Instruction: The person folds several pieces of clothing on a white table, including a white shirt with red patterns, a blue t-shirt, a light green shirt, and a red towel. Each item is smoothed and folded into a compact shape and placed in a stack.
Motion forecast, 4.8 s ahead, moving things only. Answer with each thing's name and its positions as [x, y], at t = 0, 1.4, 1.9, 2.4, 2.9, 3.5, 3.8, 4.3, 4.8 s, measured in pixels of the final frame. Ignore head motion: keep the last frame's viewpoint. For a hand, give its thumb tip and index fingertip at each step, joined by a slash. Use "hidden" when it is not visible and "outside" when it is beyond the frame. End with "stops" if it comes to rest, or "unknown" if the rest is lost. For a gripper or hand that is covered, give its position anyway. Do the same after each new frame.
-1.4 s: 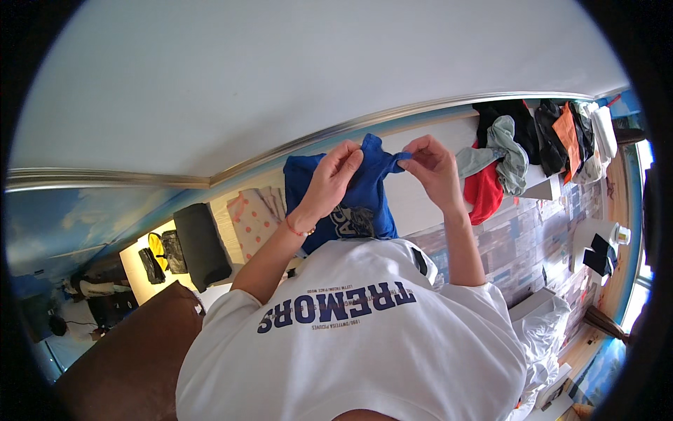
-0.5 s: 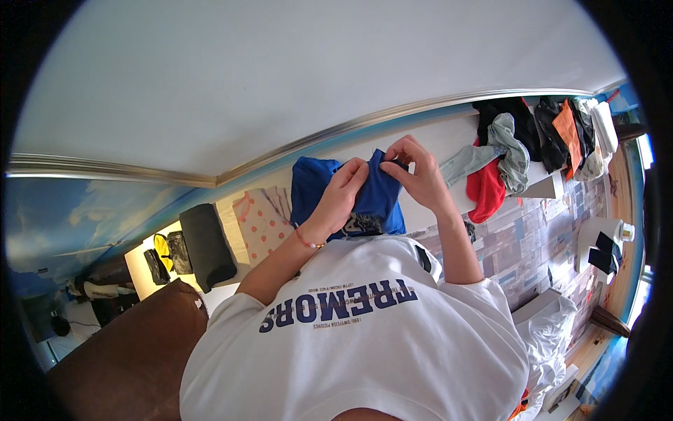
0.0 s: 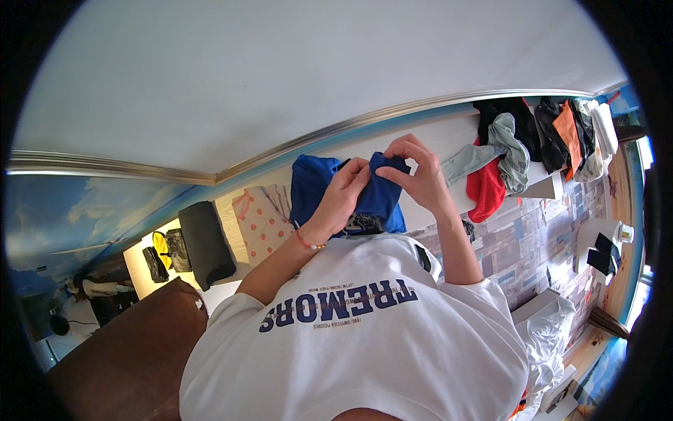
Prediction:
blue printed t-shirt: [370, 200] [353, 213] [353, 215] [347, 213] [325, 176] [400, 166] [470, 168] [606, 181] [395, 194]
left hand: [369, 166]/[375, 172] [335, 208]/[332, 195] [334, 238]/[333, 221] [327, 244]/[331, 232] [244, 136]/[241, 112] [194, 15]/outside [423, 22]/[412, 5] [521, 11]/[532, 8] [299, 190]/[301, 179]
right hand: [381, 170]/[391, 162] [394, 198]/[384, 170] [376, 208]/[357, 174] [368, 206]/[356, 194] [440, 145]/[451, 139] [634, 154]/[628, 124] [608, 162]/[607, 137] unknown

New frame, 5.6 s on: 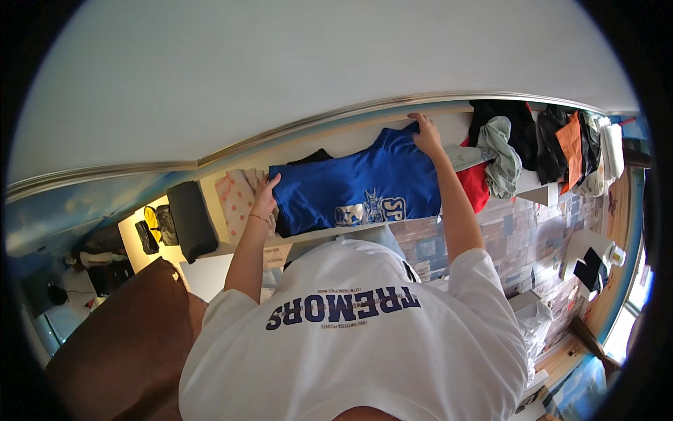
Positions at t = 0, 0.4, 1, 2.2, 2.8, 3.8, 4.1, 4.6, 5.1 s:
blue printed t-shirt: [363, 187] [360, 188] [376, 185] [377, 189] [368, 186] [353, 190] [360, 186] stops
left hand: [280, 174]/[282, 171] [283, 170]/[282, 163] [369, 151]/[368, 146] [383, 178]/[388, 171] [360, 182]/[370, 165] [277, 177]/[272, 171] [286, 165]/[281, 167] [284, 171]/[279, 165] [289, 161]/[287, 156]
right hand: [410, 133]/[407, 116] [419, 139]/[410, 124] [447, 135]/[447, 130] [436, 173]/[426, 165] [443, 152]/[449, 145] [355, 164]/[362, 159] [298, 233]/[296, 224] [291, 233]/[298, 225] [309, 225]/[318, 222]

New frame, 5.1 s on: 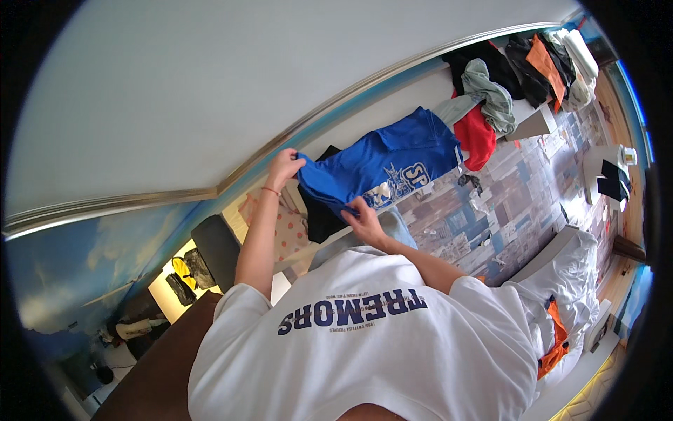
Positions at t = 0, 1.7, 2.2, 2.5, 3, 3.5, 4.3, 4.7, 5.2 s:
blue printed t-shirt: [381, 163] [398, 160] [398, 160] [398, 154] [412, 151] [412, 153] [441, 144] [433, 147] [428, 151]
left hand: [305, 161]/[301, 159] [308, 180]/[297, 176] [329, 161]/[321, 162] [343, 153]/[333, 157] [356, 162]/[349, 159] [355, 158]/[350, 163] [412, 112]/[399, 102] [395, 138]/[387, 133] [402, 135]/[392, 122]

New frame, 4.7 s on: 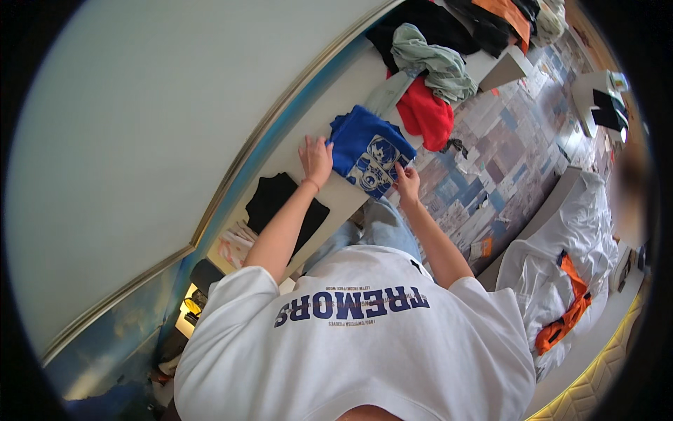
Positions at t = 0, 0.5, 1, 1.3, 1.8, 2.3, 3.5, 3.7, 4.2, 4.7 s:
blue printed t-shirt: [370, 151] [359, 162] [360, 163] [359, 158] [358, 161] [353, 159] [208, 304] [197, 310] [210, 300] [208, 295]
left hand: [333, 147]/[325, 143] [335, 144]/[320, 134] [338, 131]/[329, 141] [337, 134]/[331, 129] [326, 142]/[322, 144] [324, 149]/[307, 155] [206, 321]/[208, 309] [197, 336]/[199, 326] [213, 319]/[211, 318] [228, 292]/[213, 289]
right hand: [395, 162]/[398, 169] [391, 156]/[407, 150] [399, 152]/[403, 155] [396, 147]/[404, 147] [393, 145]/[401, 145] [382, 137]/[399, 132] [207, 278]/[204, 268] [197, 286]/[192, 276] [209, 275]/[202, 264] [211, 273]/[201, 262]

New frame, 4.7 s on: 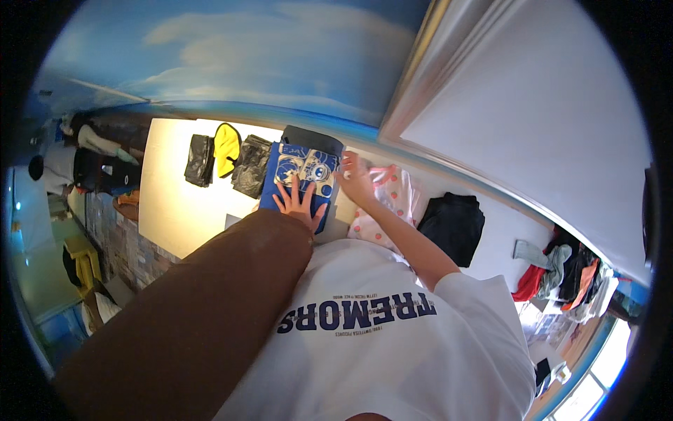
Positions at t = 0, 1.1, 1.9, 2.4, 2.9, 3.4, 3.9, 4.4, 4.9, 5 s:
blue printed t-shirt: [301, 179] [307, 227] hidden hidden hidden hidden hidden hidden hidden hidden
white shirt with red dots: [385, 205] [298, 174] [302, 182] [328, 184] [320, 190] [320, 190] [320, 190] hidden hidden hidden
folded black garment: [453, 227] [453, 227] [453, 227] [444, 234] [405, 212] [299, 182] [294, 187] [289, 184] [300, 172] [309, 181]
left hand: [324, 205]/[315, 184] [279, 186]/[282, 167] [258, 174]/[255, 163] [318, 180]/[312, 153] [398, 214]/[396, 207] [282, 211]/[253, 200] [283, 214]/[256, 204] [319, 205]/[292, 181] [329, 215]/[313, 190] [354, 221]/[349, 194]
right hand: [338, 172]/[348, 153] [317, 199]/[326, 184] [323, 193]/[333, 201] [466, 215]/[472, 219] [424, 213]/[431, 208] [303, 163]/[306, 138] [301, 151]/[303, 138] [288, 176]/[278, 159] [395, 185]/[398, 173] [432, 211]/[438, 200]

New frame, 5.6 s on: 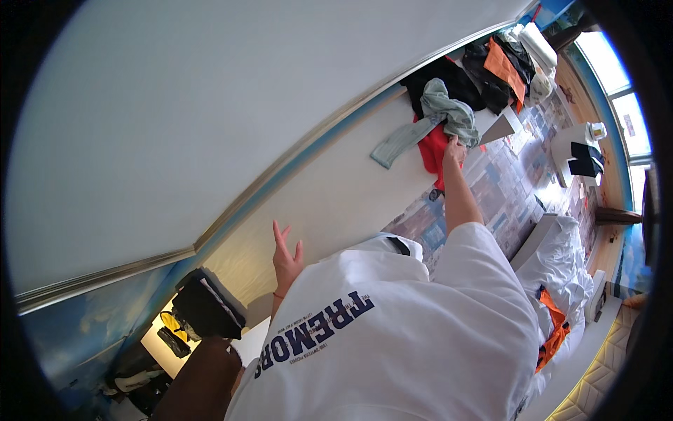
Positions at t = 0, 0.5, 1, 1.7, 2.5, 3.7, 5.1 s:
light green shirt: [442, 114] [405, 123] [327, 206] [315, 200] [288, 236] [295, 184] [348, 121]
left hand: [293, 246]/[267, 227] [324, 210]/[324, 203] [294, 246]/[289, 248] [310, 198]/[321, 199] [253, 233]/[263, 209] [235, 240]/[226, 229] [226, 140]/[234, 133]
right hand: [443, 134]/[444, 143] [358, 170]/[359, 174] [340, 178]/[344, 169] [329, 196]/[332, 188] [305, 217]/[285, 190] [328, 106]/[331, 111] [427, 52]/[420, 48]

